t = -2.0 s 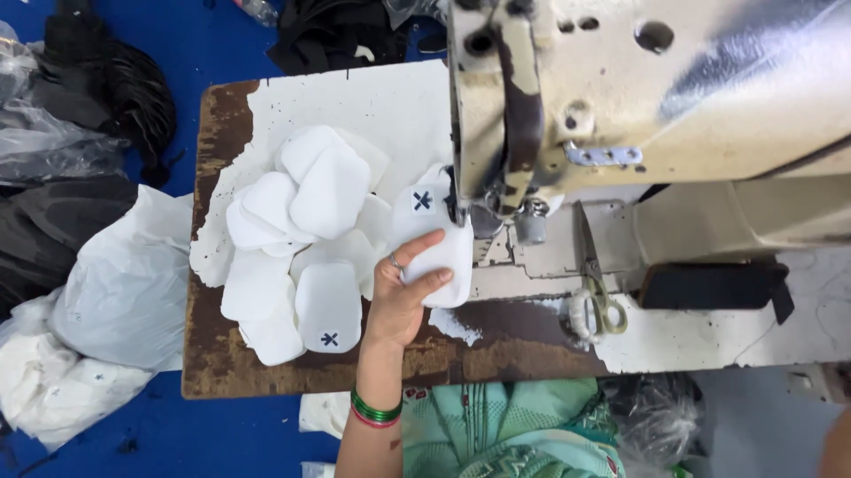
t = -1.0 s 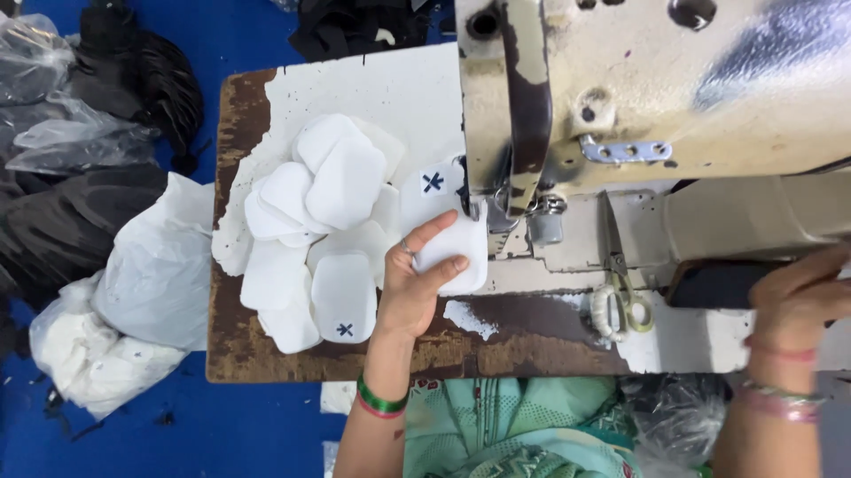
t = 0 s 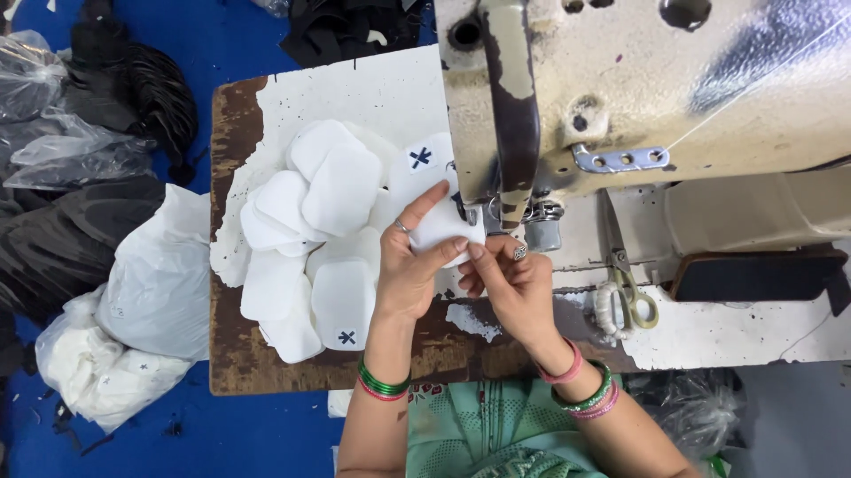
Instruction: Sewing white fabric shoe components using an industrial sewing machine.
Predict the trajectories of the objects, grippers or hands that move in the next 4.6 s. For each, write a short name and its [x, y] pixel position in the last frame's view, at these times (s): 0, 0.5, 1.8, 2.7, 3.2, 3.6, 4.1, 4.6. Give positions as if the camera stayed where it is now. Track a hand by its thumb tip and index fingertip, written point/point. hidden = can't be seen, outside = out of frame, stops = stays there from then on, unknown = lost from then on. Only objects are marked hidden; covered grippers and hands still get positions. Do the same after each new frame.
white fabric shoe tongue with blue star: [436, 202] [411, 226] [431, 244] [440, 229] [437, 196] [423, 177] [448, 178] [448, 178]
white fabric shoe tongue with blue star: [342, 189] [342, 189] [342, 189] [342, 189] [342, 189] [342, 189] [343, 186] [480, 316]
left hand: [464, 244]/[447, 190] [451, 256]/[429, 212] [430, 265]/[395, 223] [455, 257]/[416, 227] [452, 225]/[407, 190] [436, 203]/[398, 162] [360, 200]/[311, 166] [466, 330]/[475, 329]
right hand: [479, 251]/[469, 256] [472, 263]/[465, 269] [475, 257]/[463, 258] [503, 242]/[501, 242] unknown

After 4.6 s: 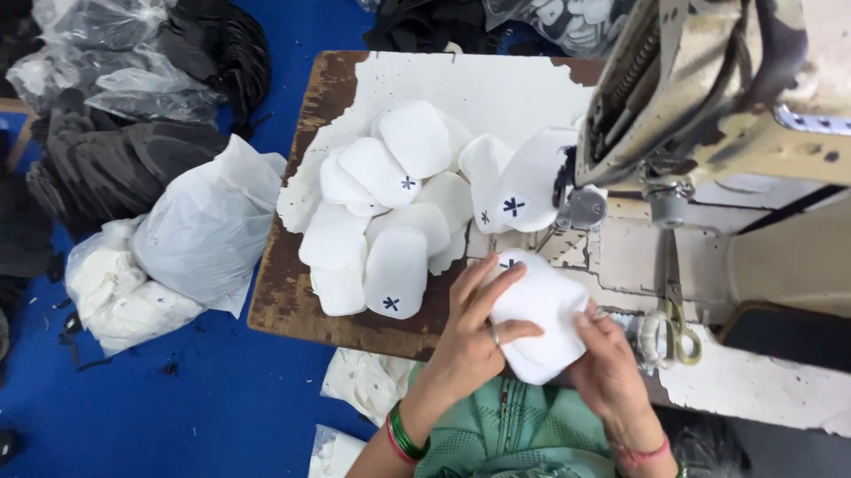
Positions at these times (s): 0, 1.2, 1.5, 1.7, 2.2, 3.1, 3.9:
white fabric shoe tongue with blue star: [539, 316] [564, 346] [559, 353] [556, 353] [555, 359] [546, 359] [549, 268]
left hand: [515, 330]/[528, 328] [538, 319]/[538, 296] [532, 326]/[534, 305] [528, 319]/[527, 303] [519, 326]/[520, 316] [525, 332]/[523, 314] [542, 223]/[538, 210]
right hand: [600, 313]/[571, 301] [610, 347]/[617, 337] [608, 353]/[608, 351] [599, 374]/[608, 369] [594, 376]/[610, 376] [586, 370]/[580, 357] [585, 293]/[584, 288]

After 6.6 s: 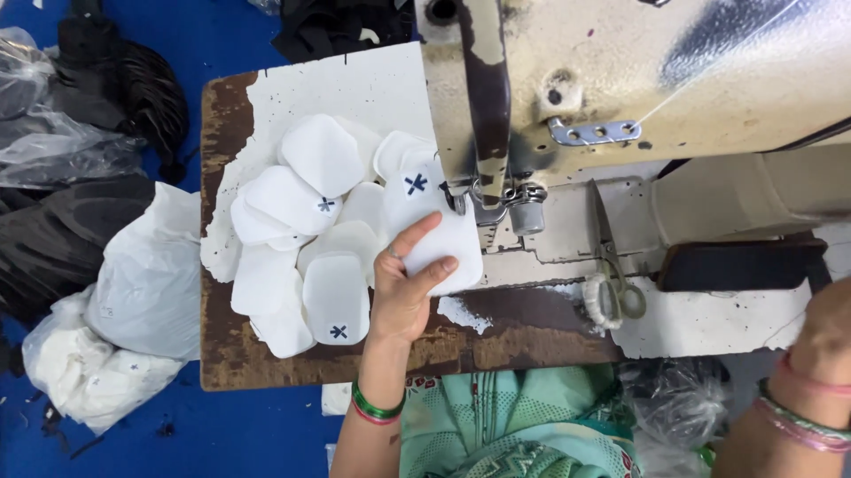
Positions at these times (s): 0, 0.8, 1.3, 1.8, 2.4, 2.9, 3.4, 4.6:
white fabric shoe tongue with blue star: [433, 223] [424, 194] [405, 218] [403, 224] [423, 235] [430, 255] [435, 231] [430, 197]
left hand: [455, 264]/[440, 219] [454, 232]/[433, 177] [439, 251]/[405, 206] [401, 242]/[335, 200] [418, 257]/[403, 228] [444, 285]/[428, 257] [451, 263]/[424, 233] [330, 160]/[269, 137]
right hand: [839, 264]/[840, 249] [472, 244]/[461, 255] [461, 256]/[458, 266] [472, 240]/[464, 256] [461, 249]/[455, 250] [473, 248]/[469, 244] [496, 251]/[507, 241] [694, 250]/[699, 247]

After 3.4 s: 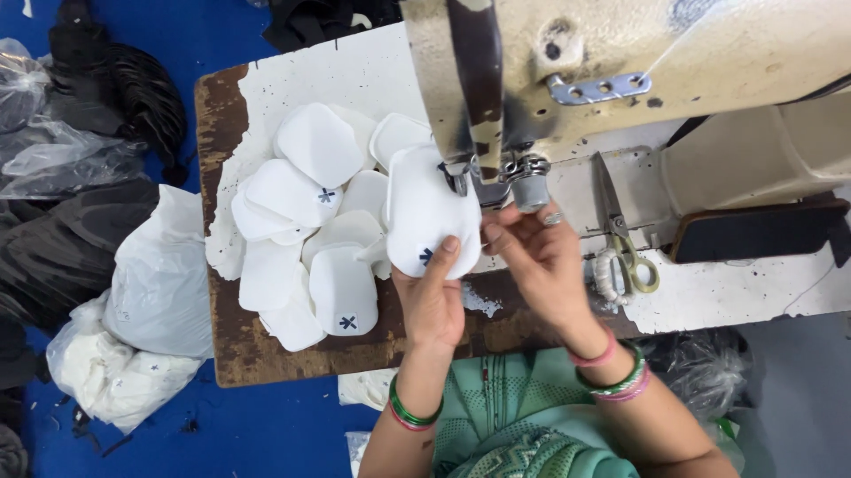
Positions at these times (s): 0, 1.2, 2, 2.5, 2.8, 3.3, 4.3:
white fabric shoe tongue with blue star: [433, 212] [427, 177] stops
white fabric shoe tongue with blue star: [320, 143] [319, 149] [533, 271] [486, 328] [495, 358] [514, 344] [470, 254]
left hand: [451, 243]/[423, 216] [325, 151]/[263, 131] [433, 291]/[448, 254] [472, 321]/[464, 292] [483, 349]/[482, 315] [496, 337]/[497, 311] [450, 203]/[450, 197]
right hand: [496, 229]/[506, 218] [697, 220]/[702, 216] [561, 278]/[581, 253] [542, 315]/[559, 302] [553, 334]/[552, 328] [572, 351]/[581, 344] [510, 266]/[530, 251]

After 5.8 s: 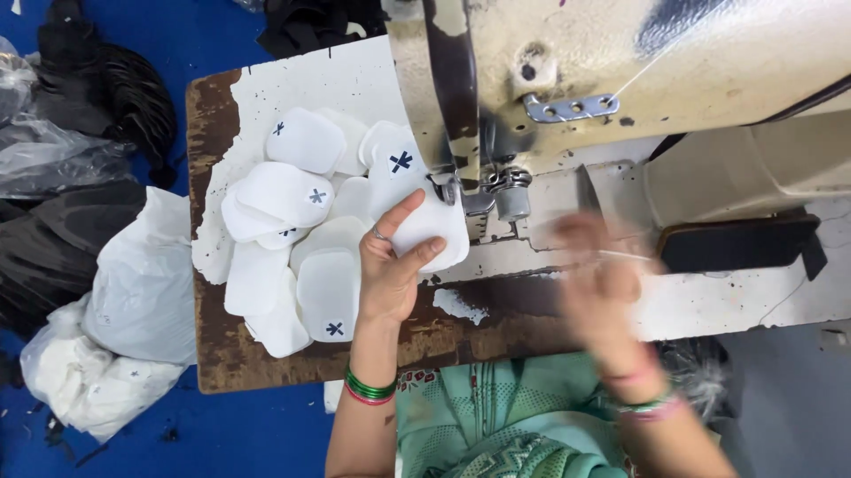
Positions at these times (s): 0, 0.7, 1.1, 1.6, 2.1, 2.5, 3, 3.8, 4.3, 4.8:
white fabric shoe tongue with blue star: [419, 206] [405, 184] [394, 205] [399, 220] [400, 219] [424, 240] [428, 231] [406, 155] [423, 166] [423, 166]
white fabric shoe tongue with blue star: [306, 141] [306, 141] [306, 141] [306, 141] [306, 141] [306, 141] [306, 141] [306, 141] [308, 137] [300, 113]
left hand: [442, 246]/[423, 198] [445, 221]/[419, 169] [417, 232]/[395, 194] [390, 232]/[318, 192] [395, 237]/[351, 194] [424, 271]/[399, 236] [446, 263]/[397, 233] [424, 195]/[370, 149] [314, 149]/[311, 129] [268, 120]/[263, 106]
right hand: [596, 238]/[587, 228] [460, 236]/[453, 245] [444, 249]/[440, 253] [468, 229]/[462, 245] [464, 232]/[450, 242] [463, 236]/[458, 239] [468, 229]/[481, 216] unknown

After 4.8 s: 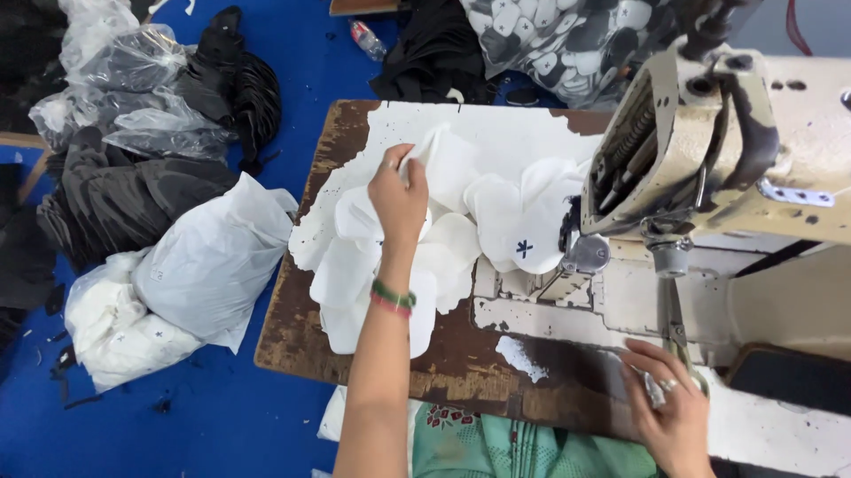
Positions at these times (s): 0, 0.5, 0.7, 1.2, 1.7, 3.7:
white fabric shoe tongue with blue star: [439, 162] [586, 347] [599, 385] [598, 394] [628, 411] [606, 389]
left hand: [414, 160]/[413, 148] [580, 430]/[586, 413] [560, 365]/[530, 313] [572, 389]/[566, 356] [591, 426]/[592, 380] [586, 427]/[588, 430]
right hand: [628, 371]/[627, 355] [602, 372]/[588, 326] [590, 394]/[595, 354] [618, 392]/[631, 379] [646, 385]/[656, 369] [613, 354]/[610, 348]

